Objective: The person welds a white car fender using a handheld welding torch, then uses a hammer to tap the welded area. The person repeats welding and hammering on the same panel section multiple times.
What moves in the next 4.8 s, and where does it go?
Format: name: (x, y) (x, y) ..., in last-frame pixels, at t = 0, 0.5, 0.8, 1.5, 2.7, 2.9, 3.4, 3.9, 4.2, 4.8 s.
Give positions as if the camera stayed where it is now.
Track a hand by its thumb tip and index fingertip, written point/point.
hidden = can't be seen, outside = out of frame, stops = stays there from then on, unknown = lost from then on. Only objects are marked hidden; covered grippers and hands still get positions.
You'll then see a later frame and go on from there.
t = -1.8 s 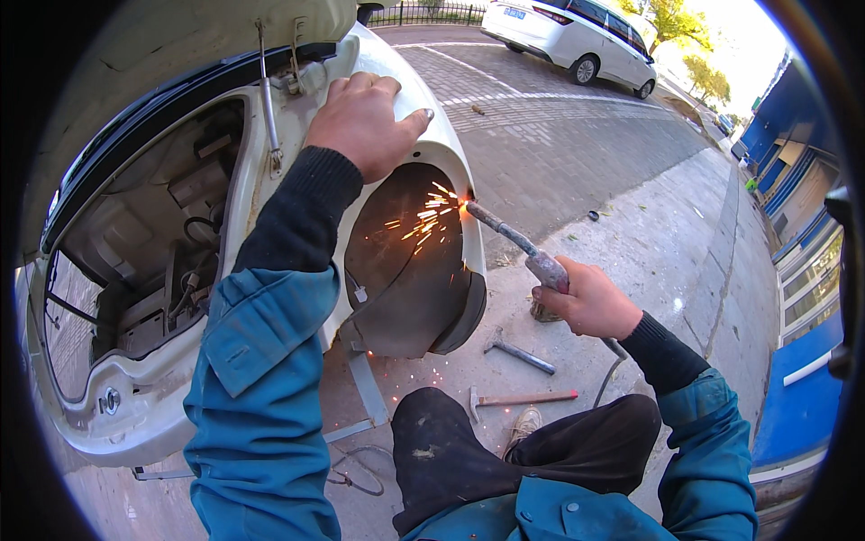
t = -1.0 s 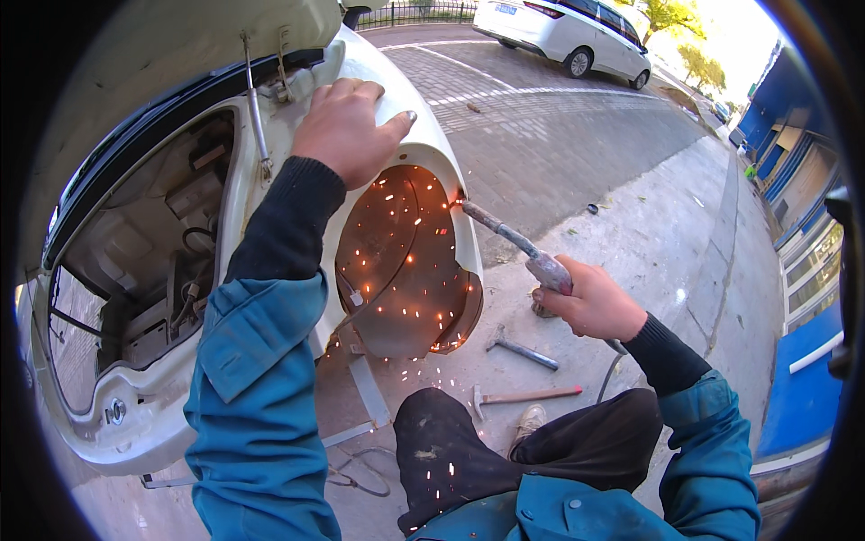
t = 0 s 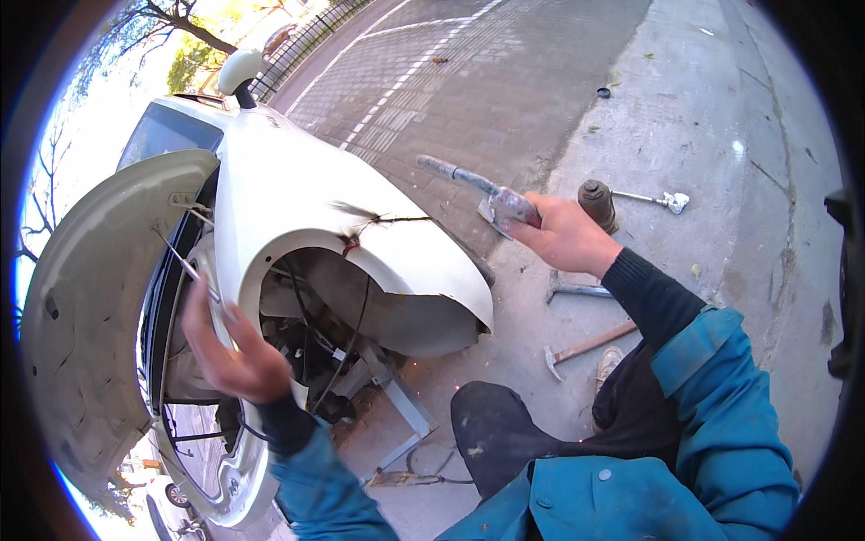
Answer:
handheld welding torch: (495, 193) (510, 190) (518, 188) (511, 168) (637, 175) (626, 173) (564, 156) (544, 166) stops
wooden-handled hammer with red tip: (589, 345) (589, 345) (589, 345) (589, 345) (575, 354) (555, 368) (515, 382) (442, 388) (422, 356) (441, 362)
left hand: (230, 305)/(211, 277) (349, 278)/(370, 249) (358, 269)/(380, 238) (361, 275)/(377, 251) (576, 346)/(567, 351) (553, 356)/(542, 361) (527, 377)/(522, 376) (448, 378)/(447, 384) (402, 330)/(411, 331) (405, 301)/(413, 299)
right hand: (506, 227)/(520, 224) (523, 224)/(540, 222) (534, 222)/(550, 222) (523, 198)/(538, 201) (636, 213)/(635, 205) (626, 212)/(624, 203) (571, 190)/(582, 192) (555, 199)/(569, 197) (554, 206)/(569, 204) (558, 203)/(574, 203)

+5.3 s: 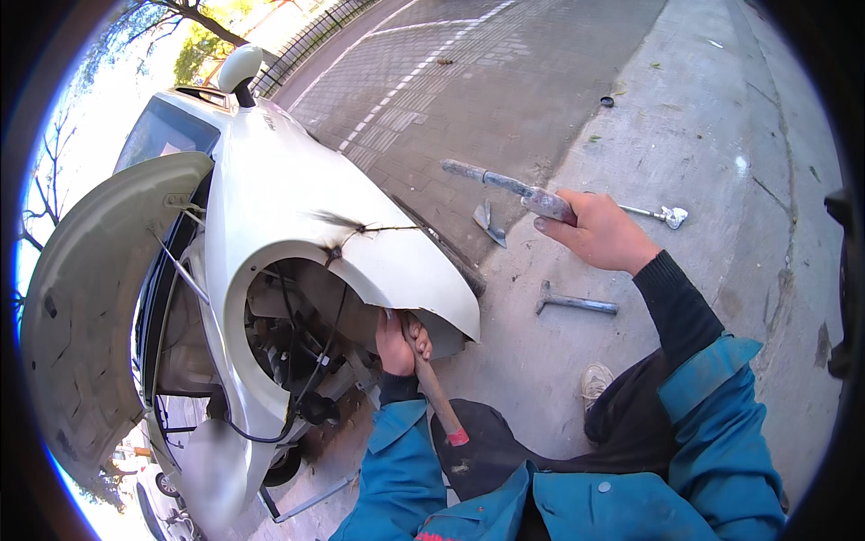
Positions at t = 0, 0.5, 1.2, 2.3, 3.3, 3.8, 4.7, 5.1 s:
handheld welding torch: (527, 193) (523, 208) (489, 224) (472, 236) stops
left hand: (386, 309)/(400, 302) (382, 316)/(401, 315) (374, 320)/(396, 325) (396, 339)/(387, 321) (395, 326)/(389, 312) stops
right hand: (542, 227)/(560, 225) (539, 238)/(556, 234) (511, 246)/(523, 239) (488, 253)/(492, 247) stops

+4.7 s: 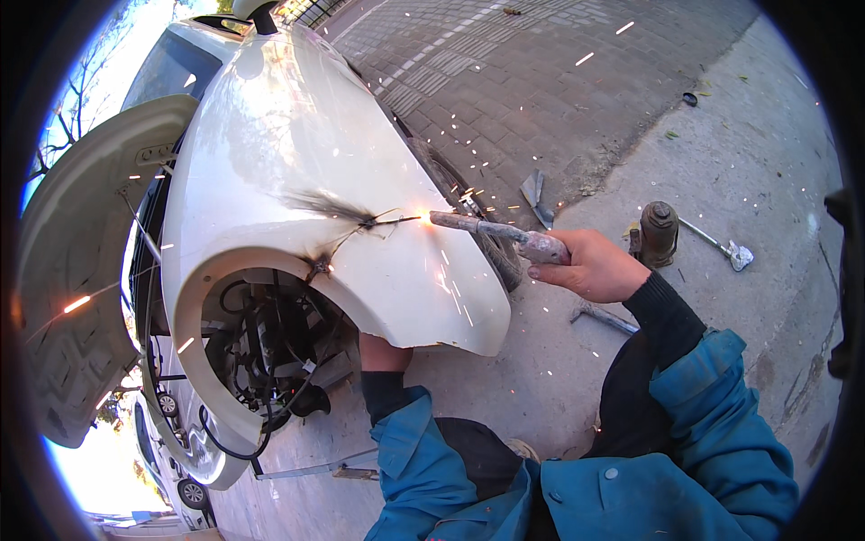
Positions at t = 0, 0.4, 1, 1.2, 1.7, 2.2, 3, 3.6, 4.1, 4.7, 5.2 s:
handheld welding torch: (522, 239) (522, 239) (520, 238) (519, 238) (519, 238) (519, 238) (522, 238) (534, 235) (536, 232) (537, 228) (541, 219)
left hand: (411, 317)/(405, 295) (410, 316)/(404, 295) (409, 315)/(404, 293) (409, 316)/(404, 294) (411, 316)/(406, 295) (410, 315)/(404, 294) (406, 317)/(402, 297) (401, 319)/(389, 301) (404, 323)/(391, 309) (402, 332)/(398, 318) (411, 329)/(414, 320)
right hand: (532, 273)/(532, 257) (534, 273)/(538, 261) (531, 273)/(534, 259) (531, 274)/(534, 260) (529, 273)/(532, 261) (529, 272)/(534, 260) (533, 272)/(537, 260) (545, 270)/(548, 258) (548, 270)/(551, 259) (547, 262)/(553, 255) (548, 254)/(554, 247)

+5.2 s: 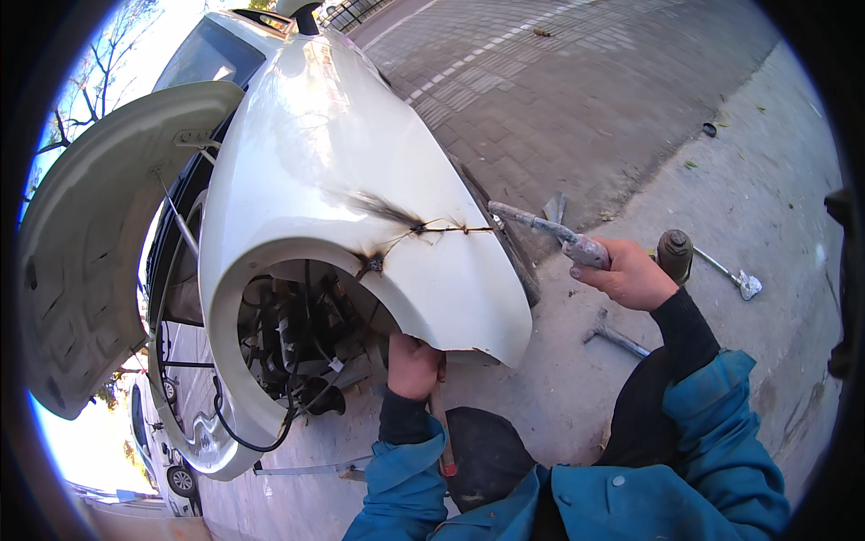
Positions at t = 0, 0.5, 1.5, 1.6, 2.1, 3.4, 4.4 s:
handheld welding torch: (569, 239) (574, 232) (591, 250) (597, 247) (679, 330) (596, 267) (596, 267)
wooden-handled hammer with red tip: (438, 406) (429, 465) (424, 419) (423, 419) (428, 423) (589, 304) (518, 286)
left hand: (438, 335)/(440, 327) (421, 337)/(419, 331) (436, 336)/(425, 321) (434, 336)/(423, 321) (436, 352)/(429, 344) (435, 377)/(411, 360) (460, 331)/(438, 287)
right hand: (574, 272)/(579, 267) (580, 265)/(583, 262) (608, 278)/(613, 269) (615, 276)/(622, 267) (690, 329)/(695, 323) (588, 267)/(571, 254) (516, 292)/(507, 314)

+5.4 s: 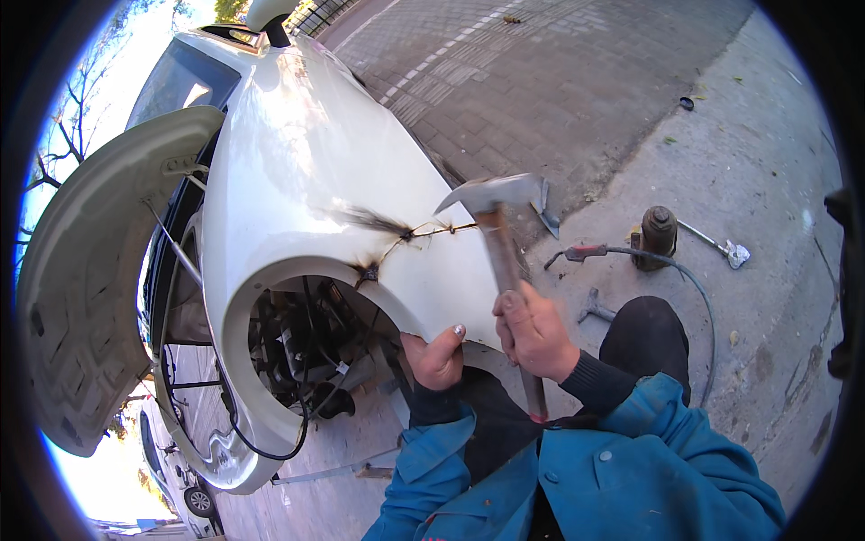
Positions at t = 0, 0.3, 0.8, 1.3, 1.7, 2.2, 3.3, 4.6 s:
wooden-handled hammer with red tip: (510, 277) (514, 275) (504, 281) (520, 275) (520, 274) (500, 281) (715, 349) hidden
right hand: (505, 289)/(497, 311) (516, 292)/(506, 316) (503, 294)/(501, 318) (518, 290)/(507, 311) (516, 296)/(505, 318) (495, 296)/(496, 318) (709, 329)/(717, 334) (596, 271)/(607, 274)

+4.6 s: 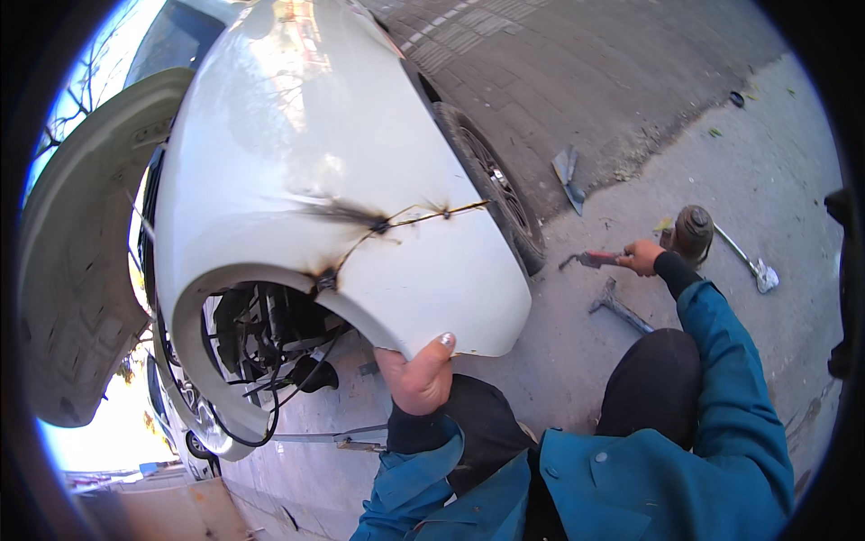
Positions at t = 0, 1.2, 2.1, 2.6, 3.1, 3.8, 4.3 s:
handheld welding torch: (595, 258) outside hidden hidden hidden hidden hidden
left hand: (442, 344)/(398, 285) (472, 319)/(471, 305) (462, 316)/(461, 287) stops
right hand: (617, 261)/(628, 264) (623, 424)/(643, 385) (577, 361)/(568, 319) (563, 355)/(562, 315) (560, 351)/(562, 317) (573, 354)/(552, 316) (560, 352)/(557, 318)

